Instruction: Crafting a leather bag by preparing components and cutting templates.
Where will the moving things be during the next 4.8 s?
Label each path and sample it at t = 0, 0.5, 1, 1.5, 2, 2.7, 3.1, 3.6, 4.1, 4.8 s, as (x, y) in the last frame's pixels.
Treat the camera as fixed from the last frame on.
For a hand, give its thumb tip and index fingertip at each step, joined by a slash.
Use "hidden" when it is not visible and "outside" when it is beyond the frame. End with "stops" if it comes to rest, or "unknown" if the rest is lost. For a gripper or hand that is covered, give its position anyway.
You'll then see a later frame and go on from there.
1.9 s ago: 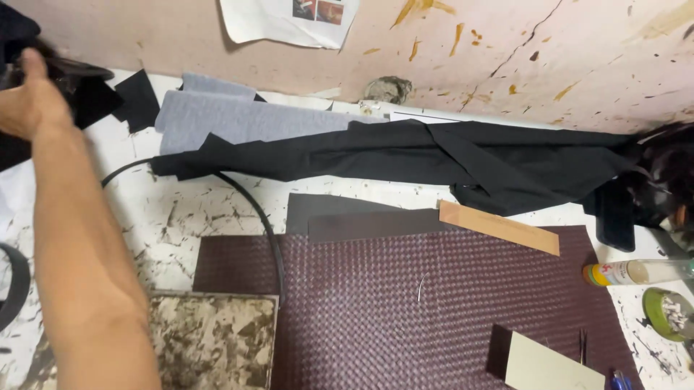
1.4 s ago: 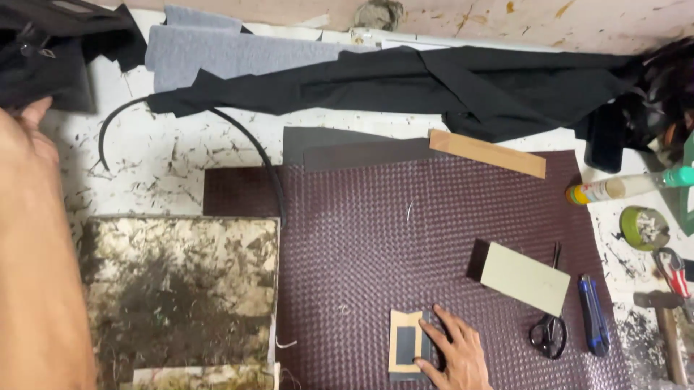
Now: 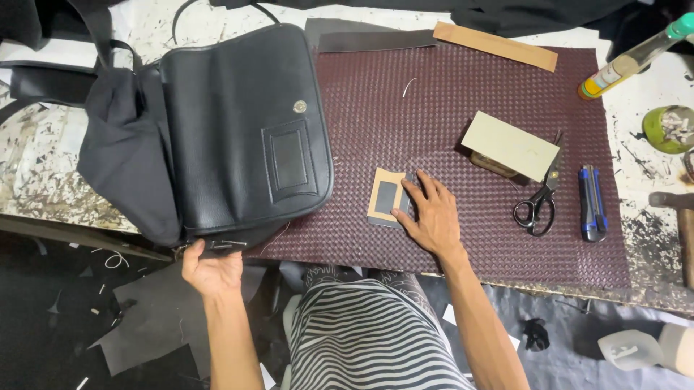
black leather bag: (222, 135) (232, 142) (226, 145) (242, 156) (227, 139) (220, 143) (217, 144) (211, 135) (202, 143) (200, 145)
left hand: (200, 240)/(196, 217) (204, 236)/(203, 222) (212, 236)/(214, 220) (235, 253)/(197, 269) (287, 200)/(260, 178) (261, 171)/(218, 141) (259, 172)/(222, 140) (242, 173)/(218, 139) (222, 173)/(178, 134) (217, 177)/(175, 138)
right hand: (393, 211)/(404, 183) (393, 211)/(404, 182) (391, 213)/(409, 177) (331, 220)/(338, 181) (315, 189)/(310, 174) (298, 160)/(294, 150) (288, 158)/(286, 148) (268, 165)/(269, 150) (258, 158)/(247, 147) (229, 191)/(236, 151)

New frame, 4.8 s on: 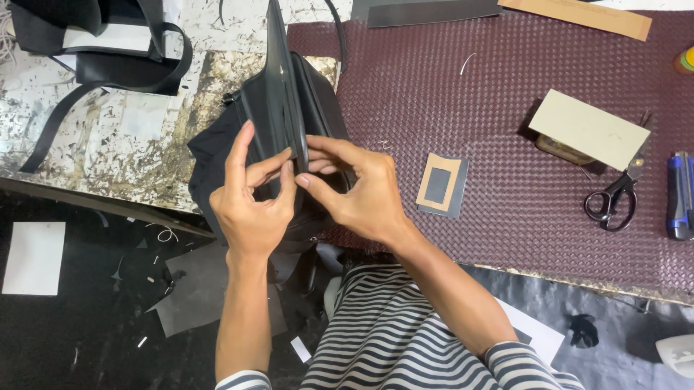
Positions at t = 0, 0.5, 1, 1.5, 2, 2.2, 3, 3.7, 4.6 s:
black leather bag: (276, 130) (280, 144) (282, 155) (286, 158) (286, 152) (288, 151) (319, 136) (334, 136) (237, 55)
left hand: (284, 163)/(248, 123) (261, 116)/(179, 67) (236, 119)/(148, 76) (243, 122)/(158, 78) (272, 134)/(229, 100) (281, 147)/(231, 103) (353, 215)/(388, 196) (361, 206)/(372, 207) (269, 132)/(249, 150)
right hand: (298, 178)/(305, 136) (291, 116)/(287, 34) (263, 121)/(234, 32) (269, 123)/(245, 36) (291, 144)/(277, 65) (300, 158)/(291, 89) (400, 149)/(400, 132) (407, 170)/(407, 160) (455, 172)/(461, 148)

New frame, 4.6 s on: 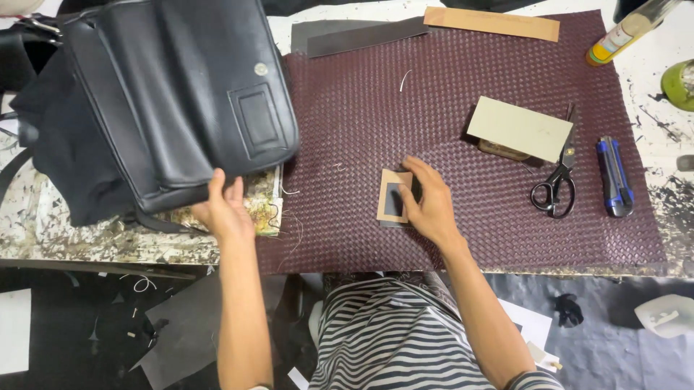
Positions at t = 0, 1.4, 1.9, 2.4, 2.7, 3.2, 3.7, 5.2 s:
black leather bag: (173, 103) (161, 119) (154, 117) (158, 114) (158, 117) (156, 119) (170, 119) (170, 119)
tan cardboard window template: (395, 197) (395, 197) (395, 197) (395, 197) (395, 197) (395, 197) (411, 193) (451, 173)
left hand: (218, 173)/(202, 193) (169, 167)/(194, 176) (231, 154)/(152, 139) (204, 146)/(191, 124) (193, 144)/(179, 126) (179, 143)/(171, 128) (251, 175)/(215, 154) (384, 218)/(383, 207)
right hand: (402, 187)/(404, 164) (389, 210)/(407, 172) (403, 211)/(407, 174) (404, 212)/(407, 174) (403, 212)/(408, 175) (403, 213)/(408, 177) (428, 197)/(442, 186) (416, 209)/(420, 206)

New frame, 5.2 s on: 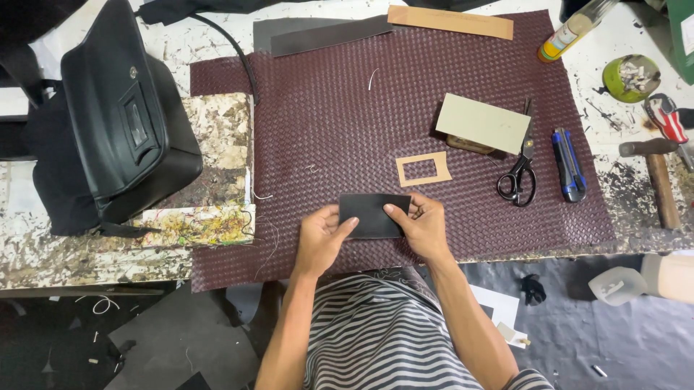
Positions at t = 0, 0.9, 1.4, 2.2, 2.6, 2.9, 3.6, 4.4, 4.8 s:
tan cardboard window template: (423, 169) (423, 169) (423, 169) (423, 169) (423, 169) (420, 172) (415, 168) (405, 167) (399, 172)
small dark leather rectangle: (374, 216) (367, 211) (366, 215) (367, 222) (361, 192) (363, 191) stops
left hand: (361, 219)/(359, 208) (340, 214)/(346, 218) (337, 222)/(340, 217) (328, 225)/(335, 223) (337, 200)/(313, 187) (359, 204)/(351, 181) (362, 205)/(350, 183) (356, 209)/(343, 186) (384, 299)/(382, 291)
right hand: (391, 207)/(395, 204) (397, 211)/(402, 204) (395, 214)/(398, 207) (396, 220)/(399, 216) (397, 193)/(411, 183) (405, 196)/(412, 179) (404, 196)/(403, 192) (405, 194)/(406, 185) (401, 198)/(401, 189)

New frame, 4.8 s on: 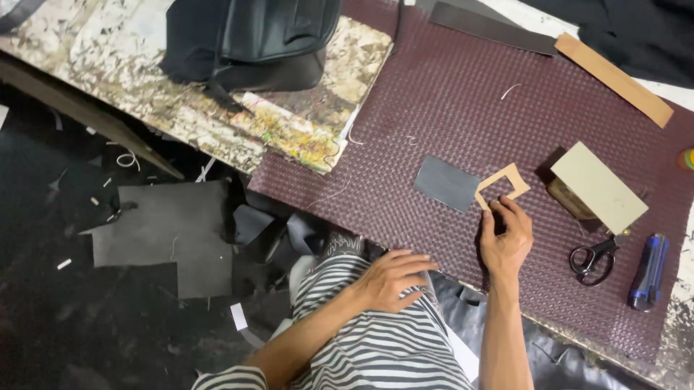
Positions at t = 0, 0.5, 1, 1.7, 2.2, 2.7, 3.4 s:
left hand: (423, 292)/(423, 284) (418, 290)/(411, 289) (414, 297)/(407, 295) (380, 251)/(380, 249) (378, 260)/(363, 257) unknown
right hand: (486, 212)/(492, 204) (482, 216)/(489, 207) (484, 218)/(491, 208) (486, 215)/(498, 206) (490, 202)/(501, 193) (500, 196)/(511, 188) (515, 194)/(550, 185)

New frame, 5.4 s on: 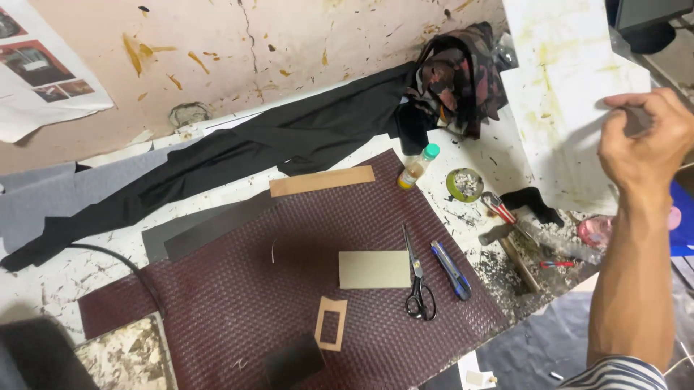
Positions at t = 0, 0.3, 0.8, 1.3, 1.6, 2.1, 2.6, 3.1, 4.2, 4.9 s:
tan cardboard window template: (331, 324) (331, 324) (331, 324) (331, 324) (332, 325) (344, 331) (354, 318) (353, 337) (344, 331) (353, 334)
green and purple flattened carton with white back: (569, 87) (454, 169) (209, 377) (181, 297) (188, 296) (247, 281) (247, 280) (243, 289) (213, 301) (229, 275)
left hand: (318, 374)/(321, 379) (288, 344)/(284, 314) outside (240, 377)/(243, 373) (247, 356)/(216, 353) (263, 352)/(261, 342) (265, 348)/(261, 342) (262, 341)/(259, 340) (245, 356)/(264, 354) (250, 336)/(236, 321)
right hand: (620, 112)/(605, 102) (523, 186)/(511, 182) (300, 309)/(284, 276) (313, 323)/(312, 303) (328, 349)/(330, 306) (345, 338)/(351, 318) (347, 343)/(356, 339) (357, 358)/(362, 348) (349, 335)/(346, 322) (366, 335)/(365, 319)

